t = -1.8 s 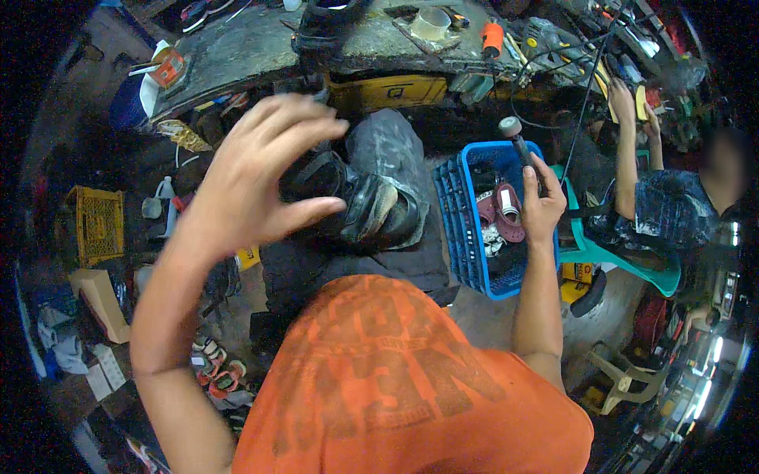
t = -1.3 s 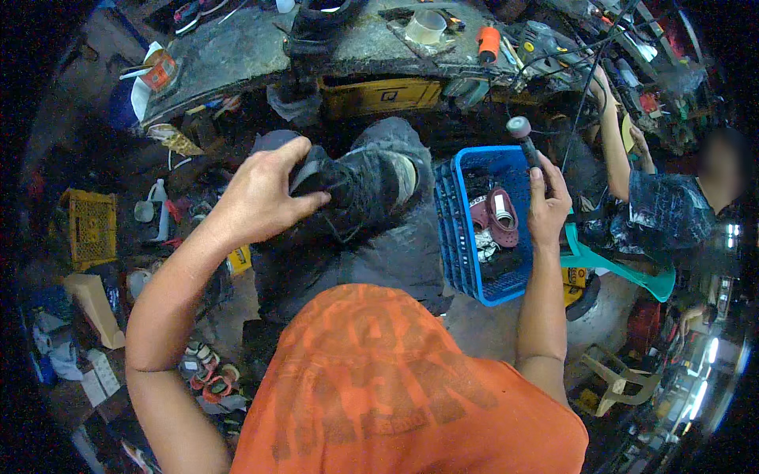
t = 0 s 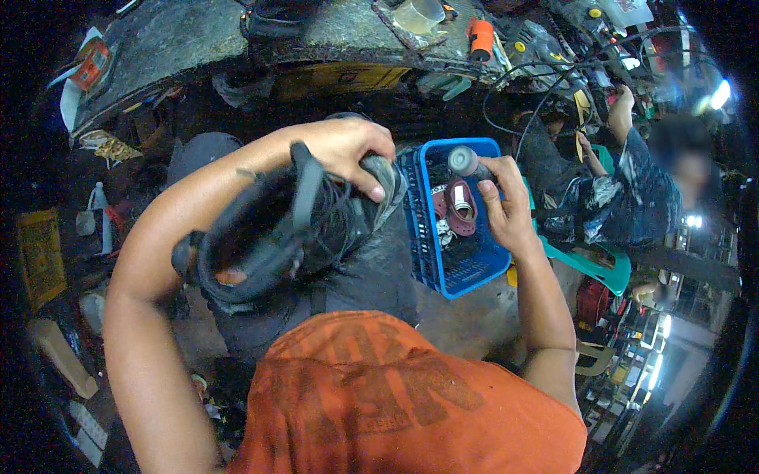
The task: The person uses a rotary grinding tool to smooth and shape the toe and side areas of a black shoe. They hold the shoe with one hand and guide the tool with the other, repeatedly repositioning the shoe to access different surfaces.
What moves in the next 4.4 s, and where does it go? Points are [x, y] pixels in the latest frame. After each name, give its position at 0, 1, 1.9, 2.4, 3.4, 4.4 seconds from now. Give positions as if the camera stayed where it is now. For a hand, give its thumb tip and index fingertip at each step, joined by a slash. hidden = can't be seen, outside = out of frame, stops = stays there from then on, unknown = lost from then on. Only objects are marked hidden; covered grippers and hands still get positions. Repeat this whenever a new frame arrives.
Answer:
black lace-up boot: [302, 225] [330, 233] [314, 229] [311, 231] [308, 228] [301, 224]
corded rotary grinding tool: [483, 171] [455, 197] [442, 187] stops
left hand: [371, 197]/[387, 167] [407, 172]/[394, 160] [403, 164]/[395, 158] [402, 166]/[393, 162] [403, 160]/[395, 157] [402, 154]/[394, 151]
right hand: [478, 181]/[474, 161] [456, 209]/[453, 183] [440, 199]/[440, 173] [440, 203]/[437, 178] stops

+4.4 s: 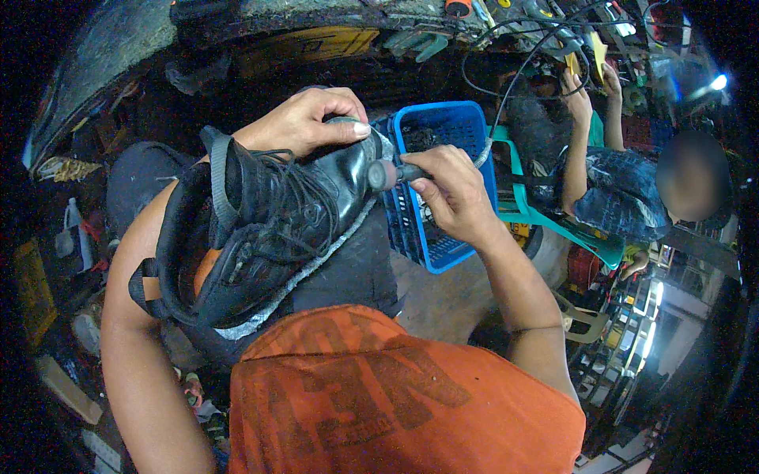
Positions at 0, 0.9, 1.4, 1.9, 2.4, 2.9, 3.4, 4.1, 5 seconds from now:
black lace-up boot: [263, 223] [256, 221] [255, 218] [253, 218] stops
left hand: [365, 134]/[358, 131] [360, 128]/[358, 127] [358, 125]/[356, 127] [360, 122]/[357, 125] [356, 119]/[356, 123] [354, 118]/[353, 124] [352, 116]/[354, 120] [347, 113]/[350, 118] [350, 119]/[353, 124]

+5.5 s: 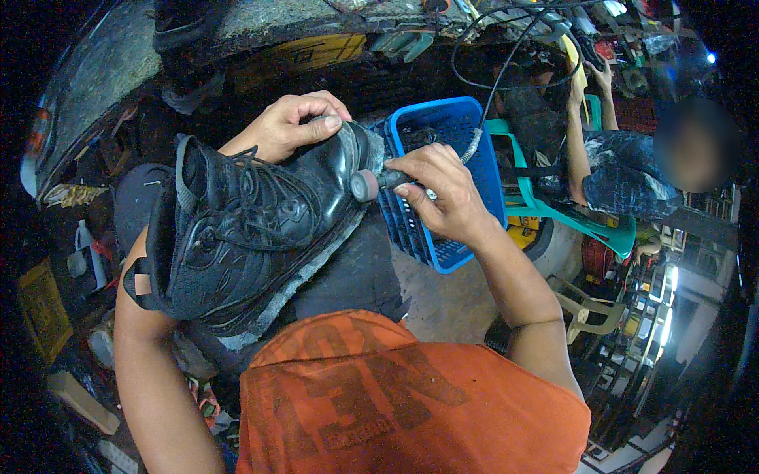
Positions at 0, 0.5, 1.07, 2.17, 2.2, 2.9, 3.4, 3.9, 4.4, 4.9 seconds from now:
black lace-up boot: [247, 226] [247, 227] [251, 228] [258, 226] [257, 226] [258, 226] [258, 226] [278, 239] [279, 234] [274, 231]
corded rotary grinding tool: [393, 179] [392, 175] [397, 167] [399, 152] [399, 153] [394, 161] [393, 172] [411, 161] [408, 161] [405, 161]
left hand: [337, 123]/[343, 129] [339, 124]/[343, 128] [341, 127]/[345, 128] [344, 130]/[346, 134] [344, 130]/[346, 134] [345, 130]/[345, 131] [344, 130]/[346, 131] [350, 151]/[352, 143] [359, 139]/[349, 141] [358, 136]/[349, 138]
right hand: [394, 193]/[389, 168] [397, 190]/[390, 162] [400, 184]/[393, 158] [401, 169]/[395, 142] [401, 170]/[394, 143] [401, 173]/[393, 146] [398, 185]/[392, 159] [420, 175]/[410, 143] [414, 175]/[403, 148] [410, 173]/[398, 148]

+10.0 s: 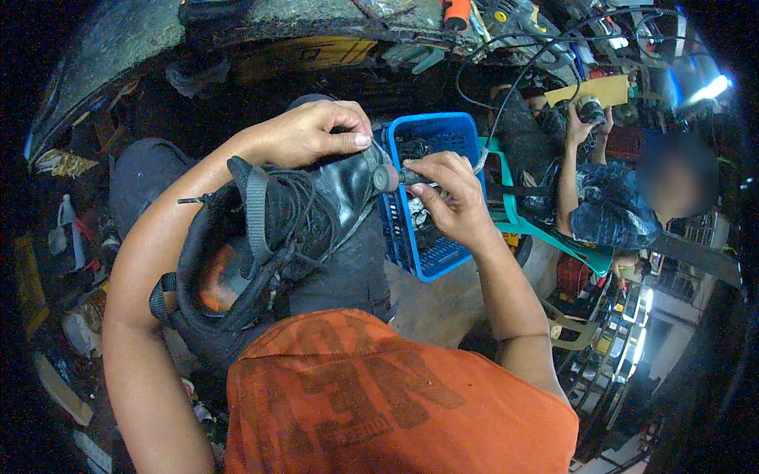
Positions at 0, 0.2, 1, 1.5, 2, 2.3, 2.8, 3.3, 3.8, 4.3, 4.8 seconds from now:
black lace-up boot: [279, 229] [279, 229] [278, 227] [278, 230] [278, 229] [278, 229] [278, 227] [277, 227] [281, 231] [284, 235] [284, 250]
corded rotary grinding tool: [413, 178] [411, 180] [410, 163] [409, 176] [411, 176] [416, 173] [408, 181] [408, 180] [411, 168] [430, 168] [446, 175]
left hand: [368, 143]/[355, 148] [368, 143]/[353, 148] [365, 143]/[358, 147] [366, 146]/[358, 149] [366, 145]/[358, 150] [365, 145]/[357, 150] [366, 144]/[356, 148] [363, 146]/[356, 148] [360, 150]/[359, 149] [374, 135]/[355, 141] [349, 162]/[344, 151]
right hand: [412, 189]/[407, 166] [412, 193]/[407, 169] [411, 175]/[403, 153] [410, 186]/[401, 166] [409, 188]/[402, 166] [412, 185]/[404, 164] [408, 190]/[399, 171] [406, 192]/[396, 172] [408, 179]/[400, 159] [433, 181]/[424, 156] [441, 185]/[435, 158]

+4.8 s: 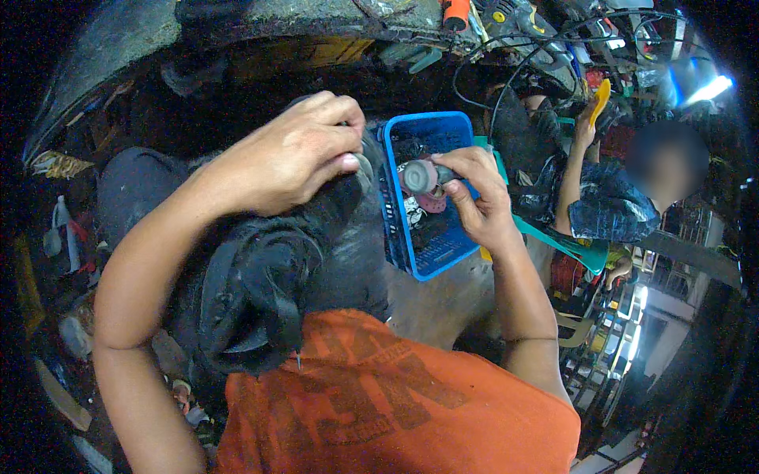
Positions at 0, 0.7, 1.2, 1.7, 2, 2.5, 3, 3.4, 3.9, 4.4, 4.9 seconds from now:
black lace-up boot: [282, 251] [276, 235] [247, 202] [245, 203] [243, 203] [245, 206] [248, 207] stops
corded rotary grinding tool: [445, 175] [425, 169] [397, 141] [388, 134] [386, 134] [386, 142] [388, 147] [388, 147] [388, 151] stops
left hand: [347, 162]/[342, 151] [356, 130]/[328, 134] [346, 121]/[323, 131] stops
right hand: [439, 185]/[433, 158] [428, 180]/[418, 154] [404, 151]/[389, 126] [396, 144]/[381, 119] [395, 144]/[381, 120] [394, 151]/[380, 130] [396, 158]/[386, 133] [395, 160]/[383, 133] [394, 163]/[384, 139] stops

